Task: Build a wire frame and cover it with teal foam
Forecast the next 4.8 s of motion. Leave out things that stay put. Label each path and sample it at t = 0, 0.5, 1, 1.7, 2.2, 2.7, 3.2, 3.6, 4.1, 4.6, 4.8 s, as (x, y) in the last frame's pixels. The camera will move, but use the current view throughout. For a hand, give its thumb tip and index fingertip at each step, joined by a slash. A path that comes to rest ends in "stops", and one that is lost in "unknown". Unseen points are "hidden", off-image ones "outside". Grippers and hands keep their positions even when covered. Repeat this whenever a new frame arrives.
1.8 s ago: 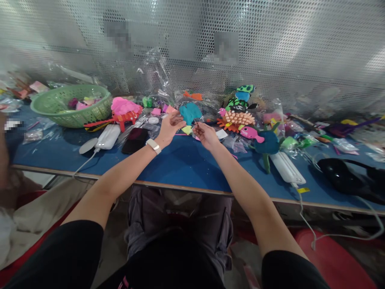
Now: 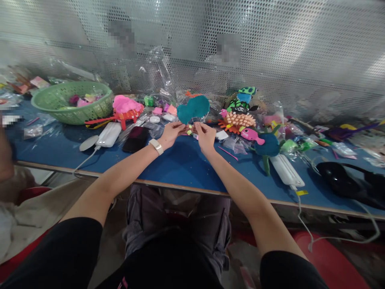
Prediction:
left hand: (187, 125)/(185, 127) (187, 122)/(185, 126) (185, 115)/(180, 120) (182, 114)/(180, 118) (181, 118)/(181, 119) (178, 111)/(177, 115) (178, 110)/(176, 114) (177, 108)/(175, 115) (176, 110)/(174, 116) (177, 108)/(175, 115) (178, 111)/(175, 114)

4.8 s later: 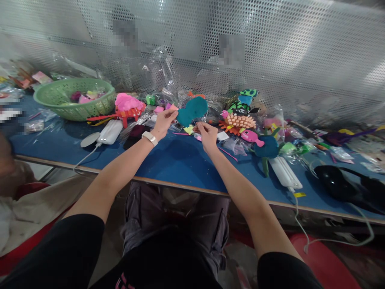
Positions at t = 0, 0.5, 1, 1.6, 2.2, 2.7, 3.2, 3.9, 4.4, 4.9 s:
teal foam on wire frame: (192, 111) (193, 111) (193, 110) (192, 110) (193, 111) (190, 112) (188, 116) (193, 120) (192, 120) (190, 119)
left hand: (180, 111)/(177, 113) (181, 114)/(177, 113) (178, 113)/(177, 113) (179, 115)/(177, 120) (180, 108)/(176, 117) (185, 114)/(180, 118) (187, 119)/(181, 120) (192, 123)/(185, 122) (191, 119)/(185, 121) (189, 118)/(182, 120)
right hand: (197, 121)/(195, 125) (197, 120)/(195, 126) (197, 122)/(194, 125) (196, 122)/(193, 126) (197, 121)/(195, 125) (195, 121)/(194, 127) (192, 124)/(191, 128) (190, 126)/(193, 129) (190, 127)/(193, 131) (196, 123)/(196, 128)

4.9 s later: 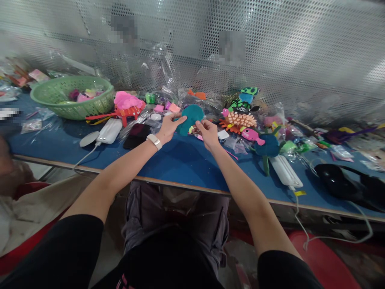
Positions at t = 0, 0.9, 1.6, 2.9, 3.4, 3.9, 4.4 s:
teal foam on wire frame: (190, 118) (188, 119) (188, 121) (182, 149) stops
right hand: (196, 121)/(197, 126) (197, 120)/(200, 122) (197, 122)/(202, 122) (187, 144)/(192, 142) (188, 142)/(192, 142) (195, 132)/(195, 135) (192, 132)/(190, 135)

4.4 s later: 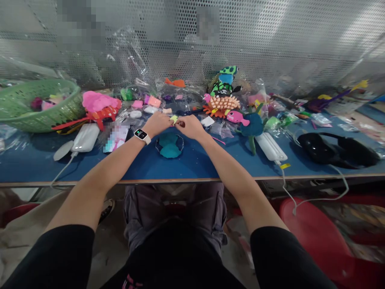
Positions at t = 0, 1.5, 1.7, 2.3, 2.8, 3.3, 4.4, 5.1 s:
teal foam on wire frame: (170, 145) (169, 145) (169, 145) (172, 152) (173, 141) (173, 138) stops
left hand: (168, 121)/(169, 126) (161, 127)/(165, 129) (161, 126)/(163, 129) (161, 127)/(162, 129) (171, 117)/(167, 123) (177, 121)/(168, 127) (176, 119)/(171, 124) (172, 112)/(164, 126)
right hand: (176, 124)/(175, 127) (168, 132)/(167, 132) (167, 134)/(165, 133) (164, 135)/(165, 134) (170, 125)/(173, 124) (173, 120)/(175, 122) (173, 119)/(175, 121) (171, 121)/(175, 124)

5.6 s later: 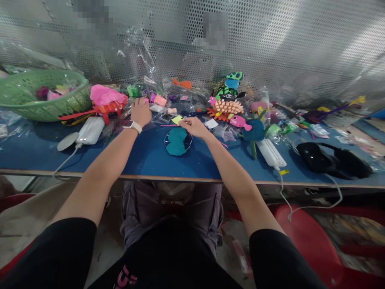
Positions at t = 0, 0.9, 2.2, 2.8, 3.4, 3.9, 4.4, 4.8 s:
pink foam clay packet: (144, 100) (156, 90) (184, 112) (184, 111) (177, 109) (177, 115) (178, 117) (179, 118)
left hand: (151, 110)/(152, 104) (157, 98)/(161, 94) (179, 113)/(175, 118) (181, 115)/(177, 119) (178, 113)/(173, 118) (181, 118)/(178, 122) (182, 120)/(178, 124) (181, 123)/(176, 127)
right hand: (176, 122)/(178, 127) (182, 116)/(181, 109) (179, 115)/(183, 108) (178, 117)/(183, 106) (185, 113)/(186, 111) (175, 121)/(179, 120) (179, 124)/(179, 122) (177, 121)/(181, 124)

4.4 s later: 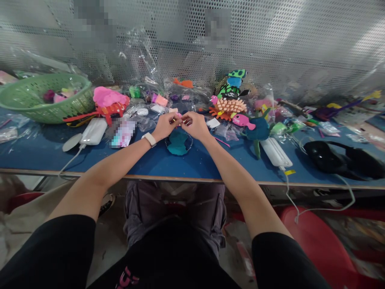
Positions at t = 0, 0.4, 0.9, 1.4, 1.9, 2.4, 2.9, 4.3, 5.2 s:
left hand: (183, 119)/(179, 124) (182, 123)/(178, 127) (184, 123)/(180, 128) (182, 122)/(177, 125) (182, 121)/(178, 125) (184, 121)/(178, 125) (181, 118)/(177, 123) (179, 115)/(174, 122) (184, 126)/(183, 115)
right hand: (180, 124)/(181, 122) (179, 121)/(182, 124) (181, 120)/(184, 123) (183, 124)/(185, 129) (183, 123)/(183, 129) (184, 123)/(187, 128) (178, 118)/(184, 125) (182, 120)/(185, 125) (182, 119)/(190, 122)

